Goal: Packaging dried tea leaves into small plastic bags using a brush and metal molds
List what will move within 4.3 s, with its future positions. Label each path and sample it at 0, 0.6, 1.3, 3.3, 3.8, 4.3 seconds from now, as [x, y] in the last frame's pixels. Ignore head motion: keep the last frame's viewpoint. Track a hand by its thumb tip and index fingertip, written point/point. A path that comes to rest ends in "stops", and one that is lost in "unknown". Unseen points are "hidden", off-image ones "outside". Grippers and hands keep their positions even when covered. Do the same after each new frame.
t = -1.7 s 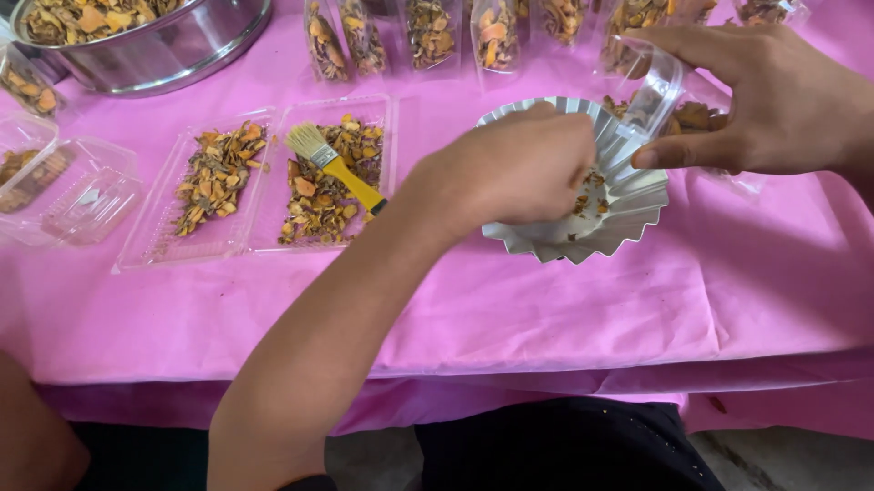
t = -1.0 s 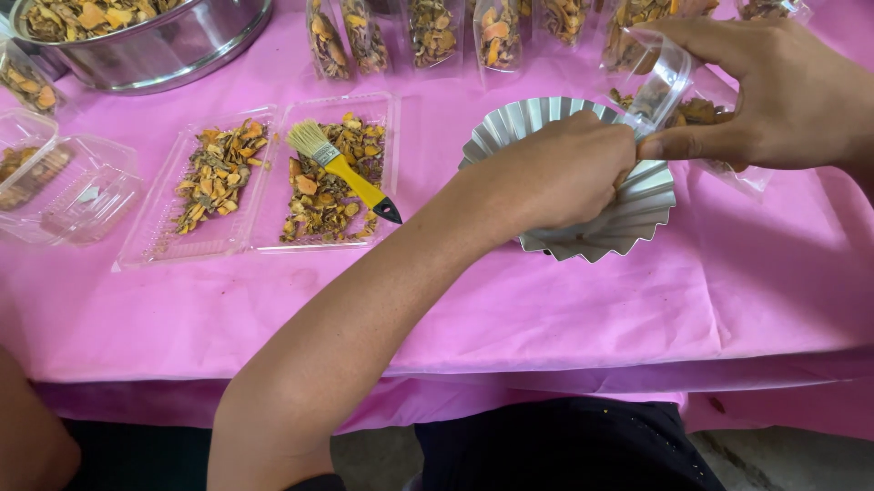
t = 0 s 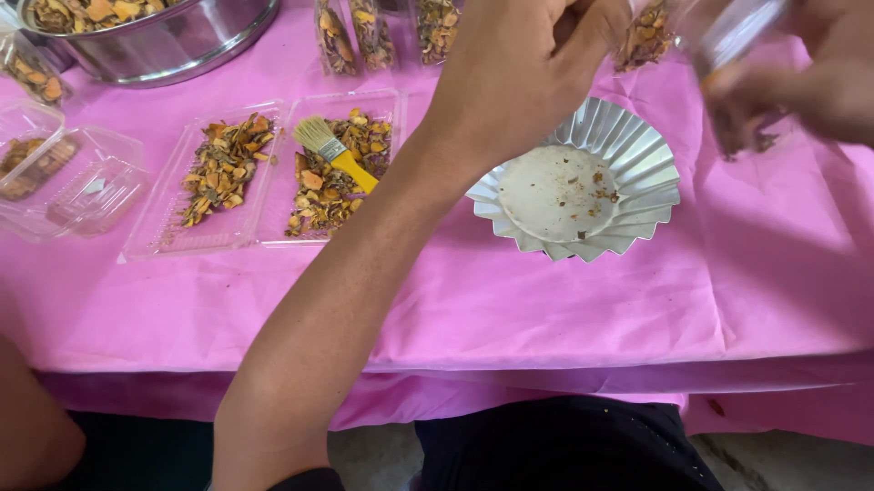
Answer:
small zip bag of dried tea: [740, 89] hidden hidden [782, 15] [745, 49] [765, 35]
left hand: outside/[561, 47] outside [603, 8]/[610, 27] outside/[585, 3] [577, 8]/[572, 28] [573, 11]/[569, 33]
right hand: [739, 138]/[730, 147] outside/[677, 3] [669, 3]/outside outside [834, 11]/[822, 13] [851, 0]/[849, 3]

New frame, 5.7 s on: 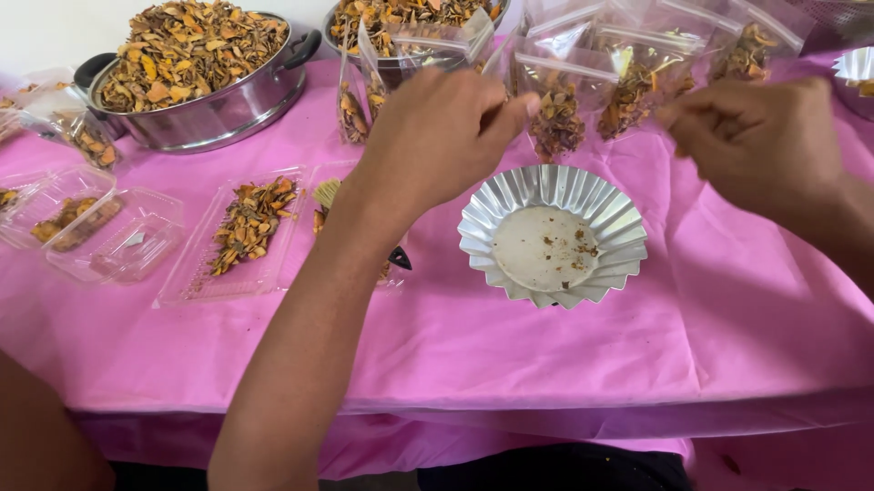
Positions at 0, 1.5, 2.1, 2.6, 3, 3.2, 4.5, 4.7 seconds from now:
large fluted metal mold: [550, 237] [570, 153] [524, 95] [469, 113] [424, 94] [422, 105] [256, 98] [264, 100]
small fluted metal mold: hidden [545, 251] [546, 245] [585, 203] [621, 157] [616, 163] [364, 116] [357, 117]
left hand: [529, 99]/[474, 143] [478, 132]/[448, 137] [436, 87]/[412, 105] [393, 88]/[388, 74] [319, 56]/[288, 77] [325, 62]/[283, 81] [190, 69]/[127, 108] [238, 84]/[181, 96]
right hand: [666, 110]/[662, 120] [666, 193]/[638, 226] [588, 227]/[605, 252] [645, 171]/[633, 169] [689, 135]/[687, 129] [684, 141]/[682, 136] [429, 87]/[421, 72] [425, 102]/[428, 84]

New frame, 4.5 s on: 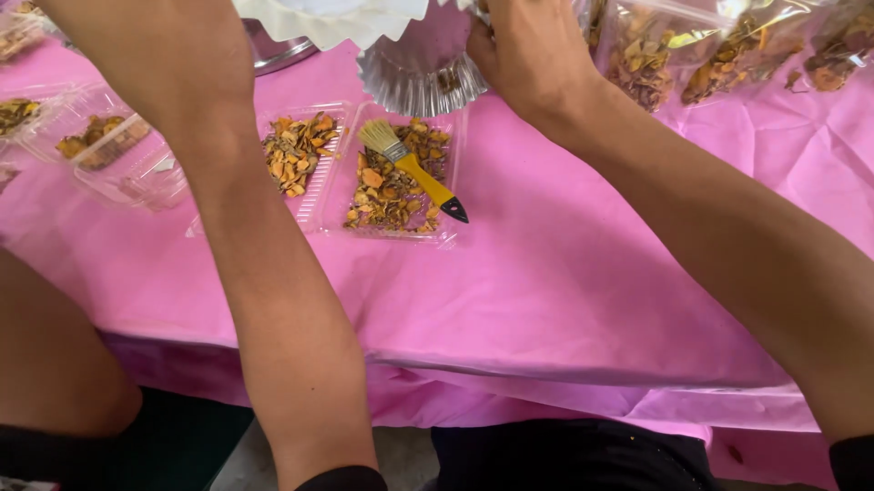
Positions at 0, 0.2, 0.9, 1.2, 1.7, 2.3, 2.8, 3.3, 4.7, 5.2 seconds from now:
large fluted metal mold: [332, 14] [343, 18] [528, 113] [583, 229] [675, 332] stops
small fluted metal mold: [423, 61] [415, 61] [668, 147] [753, 127] [655, 242] [673, 261] [682, 279] stops
yellow-handled brush: [411, 168] [411, 168] [411, 168] [411, 168] [411, 168] [411, 168] [411, 168] [411, 168] [408, 180] [428, 187]
left hand: outside/[168, 18] [291, 5]/[228, 11] [409, 46]/outside [501, 158]/[513, 153] [575, 150]/[571, 181] [599, 221]/[594, 200] [636, 159]/[565, 202] [635, 168]/[554, 214] [457, 250]/[435, 228] [485, 309]/[447, 353]
right hand: [493, 36]/[488, 17] [485, 54]/[493, 33] [713, 139]/[722, 96] [773, 132]/[754, 128] [693, 205]/[672, 188] [685, 211]/[669, 198] [706, 140]/[705, 195] [684, 168]/[742, 210] unknown

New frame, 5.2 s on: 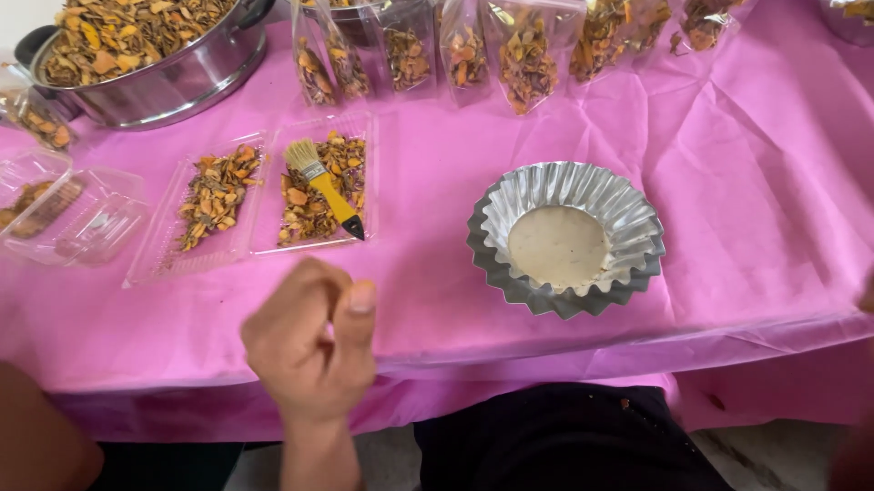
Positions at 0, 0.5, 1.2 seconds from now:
left hand: [361, 289]/[349, 338] [410, 264]/[402, 281] [445, 277]/[438, 252]
right hand: [836, 273]/[816, 293] [766, 262]/outside [660, 217]/[685, 154]

